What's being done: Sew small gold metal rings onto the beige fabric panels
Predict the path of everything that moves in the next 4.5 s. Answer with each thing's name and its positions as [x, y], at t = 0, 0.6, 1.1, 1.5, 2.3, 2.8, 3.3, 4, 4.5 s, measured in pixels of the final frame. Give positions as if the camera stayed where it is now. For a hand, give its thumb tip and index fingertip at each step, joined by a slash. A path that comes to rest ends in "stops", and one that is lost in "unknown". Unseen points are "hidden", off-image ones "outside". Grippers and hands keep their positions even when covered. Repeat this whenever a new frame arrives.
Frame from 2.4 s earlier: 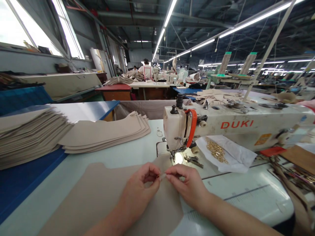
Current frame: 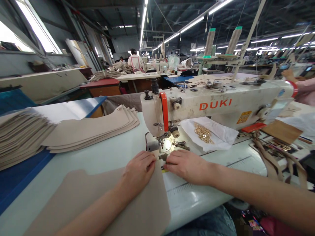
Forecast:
beige fabric panel: [106, 200] [103, 197] [107, 194] [106, 195] [104, 201] [102, 202] [115, 181] [120, 170] [120, 176]
small beige tab with gold ring: [157, 159] hidden hidden hidden [157, 158] [156, 160] [161, 149] [161, 144] [162, 146]
left hand: [154, 161]/[157, 165] [155, 160]/[157, 164] [157, 158]/[159, 162] [157, 158]/[158, 163] [155, 161]/[159, 162] [153, 163]/[159, 162] [158, 153]/[165, 151] [160, 146]/[163, 147] [159, 148]/[163, 148]
right hand: [169, 170]/[165, 169] [159, 180]/[162, 179] [159, 180]/[162, 180] [159, 176]/[162, 176] [160, 172]/[161, 171] [160, 173]/[161, 172] [164, 162]/[165, 161] [166, 155]/[165, 155] [165, 158]/[165, 157]

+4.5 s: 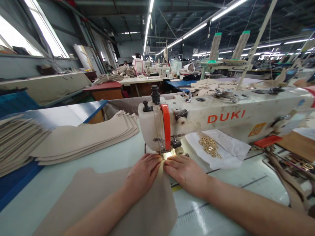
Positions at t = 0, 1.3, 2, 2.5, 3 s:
beige fabric panel: [112, 200] [111, 192] [109, 195] outside [6, 146]
small beige tab with gold ring: [163, 161] [163, 161] [162, 160] [147, 178] hidden
left hand: [160, 164]/[164, 162] [159, 166]/[163, 160] [159, 166]/[163, 159] [141, 214]/[144, 183] outside/[11, 137]
right hand: [167, 175]/[166, 173] [166, 179]/[168, 178] [166, 180]/[167, 179] [158, 208]/[153, 204] [157, 203]/[147, 199]

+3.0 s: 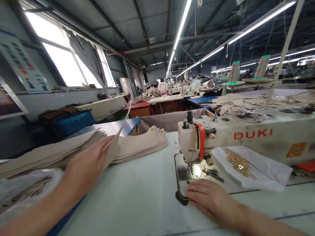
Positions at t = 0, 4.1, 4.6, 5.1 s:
beige fabric panel: [113, 144] [134, 144] stops
beige fabric panel: [49, 152] outside [157, 187] [157, 187]
left hand: [107, 151]/[114, 140] outside/[168, 225] [11, 204]/[23, 193] outside
right hand: [193, 202]/[184, 198] [186, 219]/[177, 207] [181, 227]/[173, 209] [183, 226]/[173, 210]

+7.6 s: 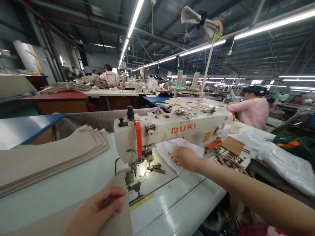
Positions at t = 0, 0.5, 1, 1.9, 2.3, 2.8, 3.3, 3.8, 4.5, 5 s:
small beige fabric strip: hidden hidden [125, 196] [123, 200] [126, 198] [121, 202] [114, 197] [114, 207] [117, 205] [120, 199]
small gold metal ring: hidden hidden [157, 175] [124, 202] [127, 200] [124, 204] [119, 196] [118, 202] [119, 204] [124, 197]
left hand: [124, 199]/[126, 198] [123, 198]/[126, 197] [123, 203]/[127, 197] [119, 204]/[125, 203] [121, 205]/[124, 203] [123, 206]/[122, 202] [114, 193]/[116, 196] [121, 202]/[118, 204] [113, 209]/[112, 207] [121, 202]/[117, 200]
right hand: [176, 159]/[174, 160] [165, 156]/[165, 152] [160, 175]/[157, 175] [126, 211]/[127, 198] [127, 204]/[128, 200] [125, 201]/[127, 199] [116, 199]/[123, 194] [116, 204]/[123, 199] [124, 205]/[123, 209] [124, 201]/[127, 202]

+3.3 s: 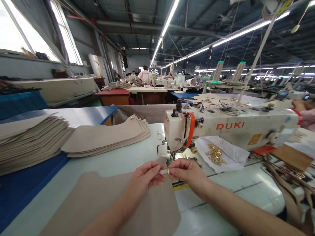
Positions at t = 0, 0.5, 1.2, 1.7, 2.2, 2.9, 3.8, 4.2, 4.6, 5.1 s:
beige fabric panel: [113, 203] [113, 203] [113, 203] [113, 203] [113, 203] [114, 208] [111, 219] [113, 217] [115, 214] [118, 210]
small beige fabric strip: [164, 172] [164, 179] [165, 179] [167, 175] [166, 175] [163, 176] [166, 172] [168, 174] hidden hidden
small gold metal ring: [168, 172] [167, 177] [167, 179] [169, 174] [169, 174] [166, 177] [169, 174] [171, 173] hidden hidden
left hand: [164, 168]/[164, 171] [169, 177]/[166, 178] [162, 181]/[161, 179] [168, 178]/[164, 175] [165, 177]/[164, 177] [160, 175]/[163, 164] [166, 175]/[168, 180] stops
right hand: [168, 173]/[169, 172] [168, 178]/[169, 176] [170, 180]/[170, 183] [170, 177]/[172, 179] [171, 177]/[170, 178] [175, 181]/[173, 180] [169, 175]/[171, 177] [177, 176]/[174, 180] [179, 199]/[178, 199] [173, 189]/[170, 188]

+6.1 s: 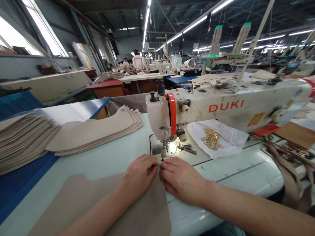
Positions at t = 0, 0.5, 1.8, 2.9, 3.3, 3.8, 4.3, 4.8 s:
beige fabric panel: [103, 205] [104, 201] [105, 199] [101, 206] [100, 209] [117, 186] [123, 174] [125, 173]
left hand: [156, 165]/[158, 170] [156, 165]/[158, 170] [157, 163]/[159, 167] [155, 167]/[161, 168] [155, 171]/[161, 168] [164, 158]/[170, 156] [165, 152]/[169, 151] [165, 151]/[168, 150]
right hand: [162, 182]/[162, 181] [161, 187]/[165, 187] [161, 186]/[165, 186] [161, 179]/[161, 178] [161, 178]/[161, 177] [169, 168]/[170, 166] [169, 160]/[170, 160] [169, 160]/[170, 159]

